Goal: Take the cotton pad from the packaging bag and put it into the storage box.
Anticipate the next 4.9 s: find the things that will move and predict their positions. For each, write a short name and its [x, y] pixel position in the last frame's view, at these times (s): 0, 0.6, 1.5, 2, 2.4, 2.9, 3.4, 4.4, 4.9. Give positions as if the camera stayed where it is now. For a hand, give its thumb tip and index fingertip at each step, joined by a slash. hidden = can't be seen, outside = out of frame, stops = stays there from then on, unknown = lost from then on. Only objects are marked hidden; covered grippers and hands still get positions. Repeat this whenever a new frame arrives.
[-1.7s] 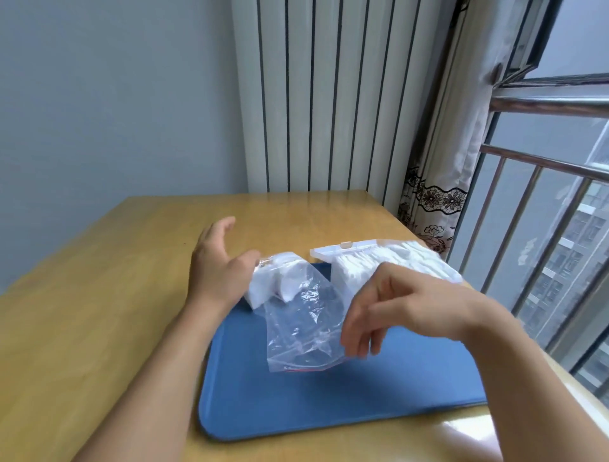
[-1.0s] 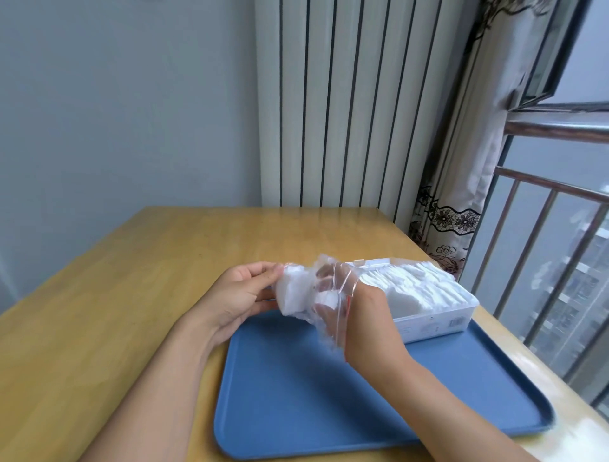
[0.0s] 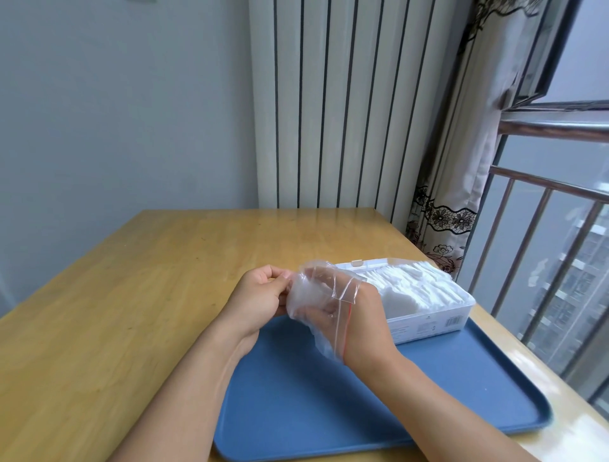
clear plastic zip bag: [322, 307] [318, 303] [305, 316] [338, 366] [338, 366] [338, 366] [338, 366] [306, 315] [308, 314]
stack of white cotton pads: [309, 295] [306, 299] [396, 265] [353, 259] [407, 256] [405, 283] [402, 312] hidden hidden
left hand: [287, 275]/[297, 283] [276, 274]/[286, 279] [257, 294]/[261, 280] [348, 261]/[346, 234] [371, 296]/[369, 257] [400, 342]/[401, 311] [394, 336]/[397, 308] [286, 273]/[279, 299] [286, 276]/[291, 297]
right hand: [298, 298]/[295, 280] [294, 311]/[312, 292] [383, 271]/[391, 269] [359, 258]/[343, 251] [402, 242]/[410, 267] [393, 307]/[412, 294] [401, 292]/[387, 302] [345, 335]/[310, 334] [314, 320]/[301, 307]

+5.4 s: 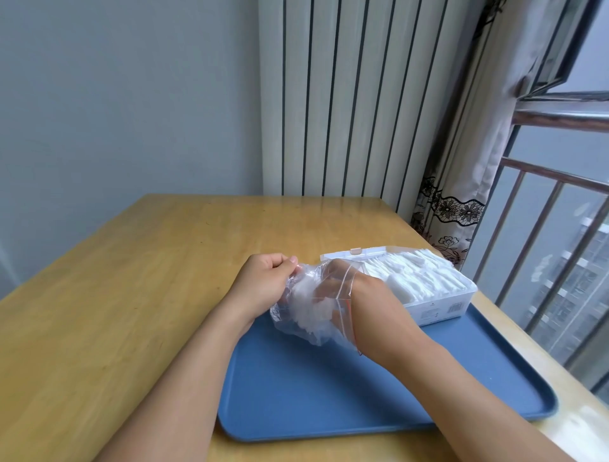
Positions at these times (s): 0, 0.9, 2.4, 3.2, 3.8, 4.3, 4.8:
clear plastic zip bag: [314, 303] [327, 297] [290, 280] [290, 280] [290, 280] [296, 292] [319, 302]
stack of white cotton pads: [312, 307] [335, 308] [394, 275] [402, 295] hidden hidden hidden
stack of white cotton pads: hidden hidden [277, 275] [277, 275] [277, 275] [277, 275] [310, 296]
left hand: [296, 256]/[299, 279] [310, 292]/[317, 267] [403, 327]/[393, 306] [401, 332]/[395, 308] [397, 322]/[395, 313] [255, 227]/[233, 219] [306, 268]/[318, 283]
right hand: [326, 308]/[315, 306] [336, 313]/[341, 314] [385, 264]/[399, 271] [395, 277]/[402, 276] [363, 274]/[397, 335] [349, 301]/[326, 300] [318, 302]/[307, 276]

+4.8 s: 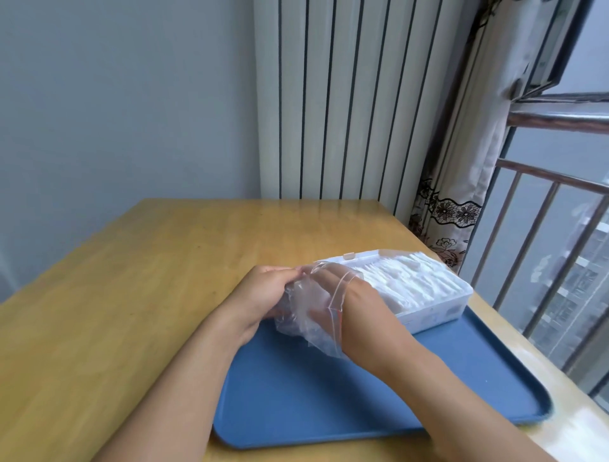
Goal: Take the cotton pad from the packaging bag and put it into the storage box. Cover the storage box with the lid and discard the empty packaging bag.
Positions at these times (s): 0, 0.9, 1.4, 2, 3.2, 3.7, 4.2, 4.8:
clear plastic zip bag: [314, 307] [280, 286] stops
white storage box with hinged lid: [407, 290] [407, 290] [407, 290] [407, 290] [407, 290] [407, 290] [392, 306] [382, 292]
stack of white cotton pads: [304, 301] [358, 254] [356, 262] [386, 289] [379, 310] [376, 301] hidden hidden
left hand: [302, 272]/[314, 287] [329, 223]/[332, 207] [360, 273]/[343, 217] [384, 318]/[373, 309] [384, 324]/[360, 312] [372, 326]/[348, 309] [385, 282]/[369, 255] [321, 211]/[308, 239]
right hand: [313, 306]/[302, 281] [349, 256]/[340, 239] [349, 252]/[341, 259] [376, 287]/[406, 291] [371, 290]/[377, 312] [385, 278]/[399, 303] [389, 276]/[396, 253] [425, 275]/[411, 263]

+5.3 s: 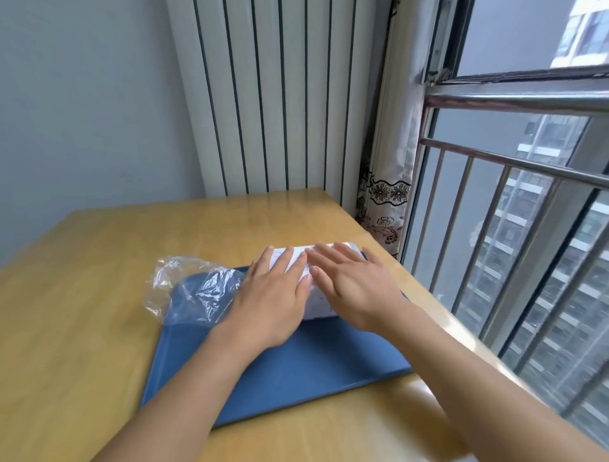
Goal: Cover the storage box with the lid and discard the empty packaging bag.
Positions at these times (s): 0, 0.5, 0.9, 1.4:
clear plastic zip bag: [193, 291] [184, 302] [325, 239] outside
white storage box with hinged lid: [312, 284] [326, 273] stops
left hand: [304, 274]/[301, 248] [192, 296]/[191, 261] [309, 238]/[322, 221] outside/[607, 436]
right hand: [314, 266]/[303, 250] [239, 282]/[237, 254] [330, 230]/[326, 219] outside

